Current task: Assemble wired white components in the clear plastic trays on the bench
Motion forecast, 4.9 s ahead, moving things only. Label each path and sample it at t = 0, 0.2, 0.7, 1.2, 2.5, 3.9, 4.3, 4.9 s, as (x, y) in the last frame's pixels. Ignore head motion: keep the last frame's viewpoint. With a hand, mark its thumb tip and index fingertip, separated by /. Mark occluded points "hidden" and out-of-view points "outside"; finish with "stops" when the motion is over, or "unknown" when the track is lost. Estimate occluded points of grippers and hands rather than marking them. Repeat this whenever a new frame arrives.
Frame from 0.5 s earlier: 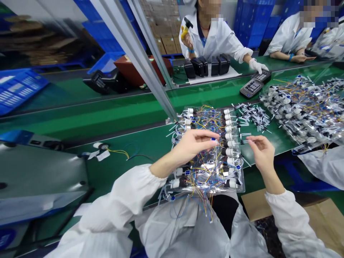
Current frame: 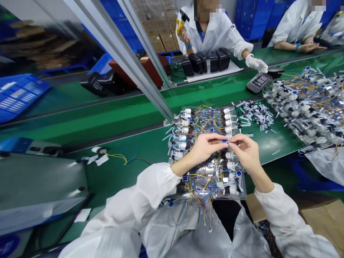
white cylindrical pump with colored wires: hidden hidden hidden hidden (230, 147) (317, 120) (333, 138) (229, 142)
left hand: (229, 147)/(228, 140) (229, 146)/(228, 140) (225, 150)/(229, 147) (225, 149)/(227, 144) (224, 151)/(226, 146) (231, 147)/(234, 130) (183, 114)/(187, 116) (197, 135)/(198, 129)
right hand: (228, 143)/(231, 142) (229, 143)/(232, 144) (227, 147)/(230, 151) (229, 146)/(235, 147) (236, 148)/(235, 147) outside unknown

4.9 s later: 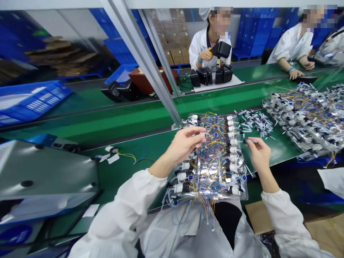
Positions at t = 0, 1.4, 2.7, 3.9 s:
left hand: (206, 135)/(206, 131) (230, 143)/(231, 141) (212, 134)/(219, 134) (220, 137)/(223, 134)
right hand: (248, 141)/(249, 139) (231, 142)/(232, 142) (237, 144)/(232, 144) (298, 125)/(299, 126)

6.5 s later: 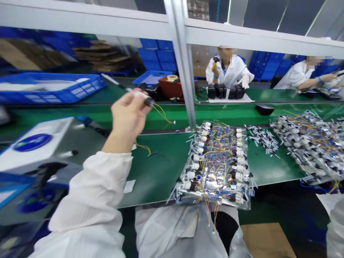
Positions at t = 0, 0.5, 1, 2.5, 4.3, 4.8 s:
white cylindrical pump with yellow wires: (142, 97) (166, 144) hidden (167, 144) stops
left hand: (143, 95)/(142, 93) (175, 139)/(171, 134) (198, 140)/(199, 141) (238, 138)/(236, 136) (223, 153)/(226, 172) unknown

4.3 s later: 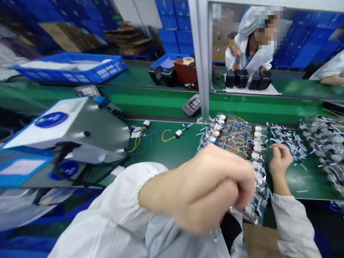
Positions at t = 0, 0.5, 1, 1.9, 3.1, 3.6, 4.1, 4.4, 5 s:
white cylindrical pump with yellow wires: (178, 133) (178, 133) (178, 133) (172, 129) hidden hidden hidden hidden hidden
white cylindrical pump with colored wires: hidden hidden hidden hidden (309, 134) (266, 134) (262, 131) stops
right hand: (273, 147)/(272, 146) (282, 145)/(276, 149) unknown

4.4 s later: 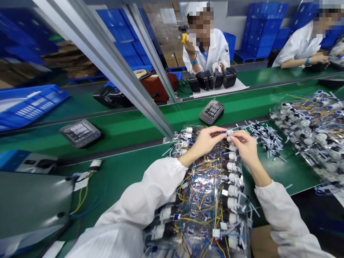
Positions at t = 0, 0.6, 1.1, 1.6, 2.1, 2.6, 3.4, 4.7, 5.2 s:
white cylindrical pump with colored wires: hidden hidden hidden hidden hidden hidden hidden (230, 132) (236, 119)
left hand: (227, 135)/(227, 131) (227, 138)/(227, 134) (227, 140)/(228, 136) (226, 141)/(228, 137) (225, 140)/(226, 138) (226, 140)/(225, 139) (227, 143)/(228, 142) (121, 160)/(125, 156) (137, 167)/(142, 158)
right hand: (231, 137)/(230, 137) (230, 137)/(229, 139) (229, 138)/(229, 140) (228, 139)/(228, 140) (226, 143)/(227, 142) (228, 140)/(229, 143) (228, 142)/(228, 143) (243, 136)/(246, 135) (257, 107)/(265, 106)

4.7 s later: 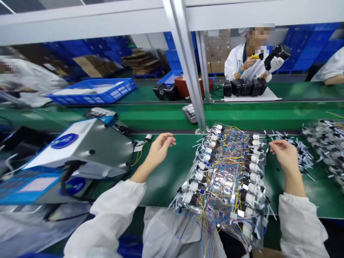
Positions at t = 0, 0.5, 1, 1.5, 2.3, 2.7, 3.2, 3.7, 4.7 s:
white cylindrical pump with colored wires: (256, 137) (271, 123) (303, 120) (306, 126) (315, 132) (338, 140) outside outside (260, 137)
left hand: (173, 137)/(173, 135) (186, 143)/(189, 139) (250, 143)/(255, 135) (250, 136)/(252, 137) (245, 138)/(248, 139) (261, 147)/(261, 145) (264, 132)/(265, 129) (213, 101)/(217, 107) (258, 118)/(255, 115)
right hand: (269, 143)/(272, 143) (294, 116)/(303, 116) outside outside outside outside unknown

